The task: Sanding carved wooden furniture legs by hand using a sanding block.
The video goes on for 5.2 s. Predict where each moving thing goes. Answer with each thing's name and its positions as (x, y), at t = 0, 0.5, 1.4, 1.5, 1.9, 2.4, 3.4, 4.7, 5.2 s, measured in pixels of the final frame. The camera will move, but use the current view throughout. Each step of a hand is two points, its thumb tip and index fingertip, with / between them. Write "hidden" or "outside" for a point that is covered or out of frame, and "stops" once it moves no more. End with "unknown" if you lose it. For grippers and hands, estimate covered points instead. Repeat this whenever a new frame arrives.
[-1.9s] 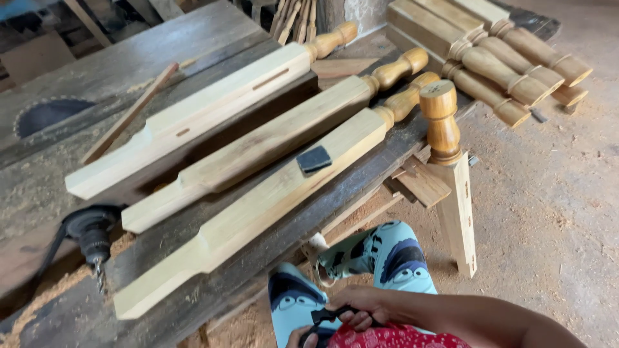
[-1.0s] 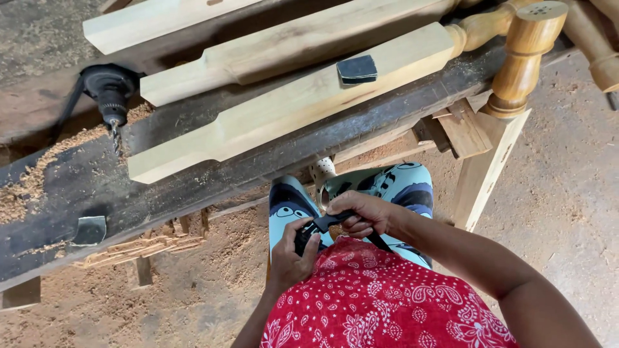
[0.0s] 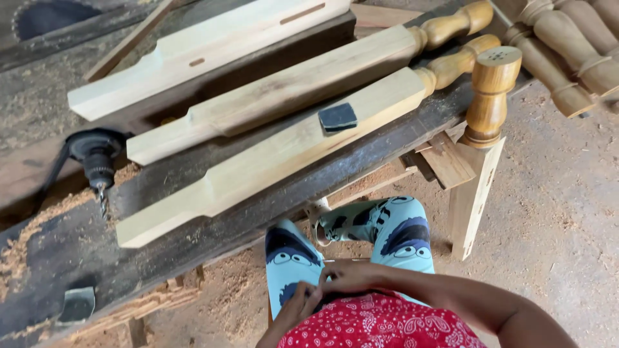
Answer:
dark folded sandpaper block: (338, 118) (338, 118) (336, 123) (341, 122) (281, 157) (284, 160) (320, 142) (243, 167) (358, 110)
left hand: (318, 297)/(313, 292) (287, 306)/(292, 304) (346, 136)/(340, 106) (352, 132)/(344, 105) (284, 164)/(281, 147) (295, 170)/(288, 155) (328, 146)/(321, 137) (256, 177)/(250, 168) (366, 116)/(362, 104)
right hand: (323, 284)/(324, 287) (362, 295)/(341, 275) (363, 88)/(372, 81) (364, 90)/(372, 80) (372, 82)/(377, 80) (377, 81)/(381, 79) (391, 68)/(395, 80) (393, 64)/(398, 78) (423, 38)/(414, 42)

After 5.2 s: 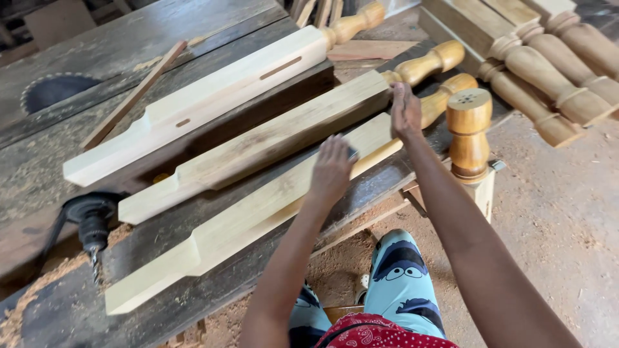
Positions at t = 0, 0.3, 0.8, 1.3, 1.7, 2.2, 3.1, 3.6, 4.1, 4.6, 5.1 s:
dark folded sandpaper block: (345, 154) (356, 146) (298, 181) (389, 133) (396, 121) (392, 131) (340, 187) (383, 155) (321, 191) (410, 142) (414, 140)
left hand: (354, 160)/(349, 147) (359, 155)/(360, 151) (304, 185)/(294, 170) (394, 134)/(389, 118) (402, 119)/(396, 105) (399, 137)/(388, 115) (334, 186)/(340, 173) (373, 159)/(382, 140) (320, 193)/(318, 177) (403, 148)/(408, 128) (406, 143)/(413, 124)
right hand: (400, 84)/(393, 85) (403, 80)/(393, 81) (421, 81)/(413, 71) (434, 81)/(429, 69) (433, 82)/(428, 70) (429, 82)/(416, 79) (410, 88)/(404, 98) (404, 88)/(395, 99) (427, 99)/(425, 96) (436, 104)/(435, 92) (440, 112)/(446, 93)

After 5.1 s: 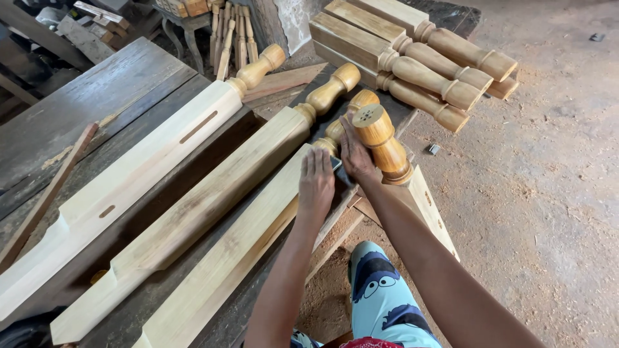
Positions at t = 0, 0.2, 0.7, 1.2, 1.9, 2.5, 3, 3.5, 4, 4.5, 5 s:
dark folded sandpaper block: (332, 163) (332, 165) (329, 163) (307, 183) (304, 189) (317, 176) (316, 183) (295, 206) (304, 195) (305, 193) (282, 226)
left hand: (326, 168)/(325, 150) (323, 170)/(325, 153) (322, 168)/(323, 152) (304, 188)/(302, 171) (310, 194)/(297, 175) (319, 178)/(308, 165) (314, 189)/(309, 173) (298, 210)/(288, 193) (309, 200)/(294, 179) (305, 200)/(295, 179) (283, 232)/(274, 210)

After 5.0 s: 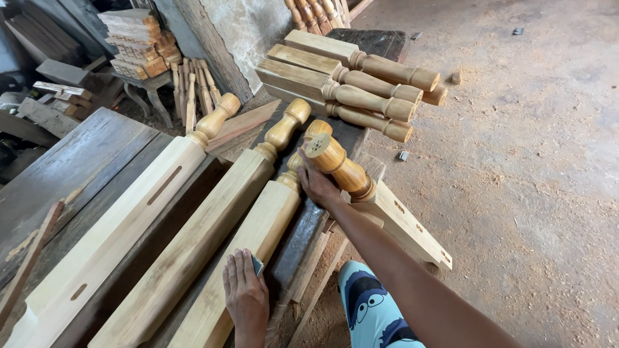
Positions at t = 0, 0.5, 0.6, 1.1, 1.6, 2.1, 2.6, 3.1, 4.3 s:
right hand: (299, 168)/(301, 148) (299, 168)/(301, 148) (298, 168)/(300, 148) (296, 168)/(297, 148) (293, 169)/(295, 148) (293, 170)/(296, 149) (293, 170)/(296, 148) (293, 170)/(296, 148) (286, 167)/(286, 152)

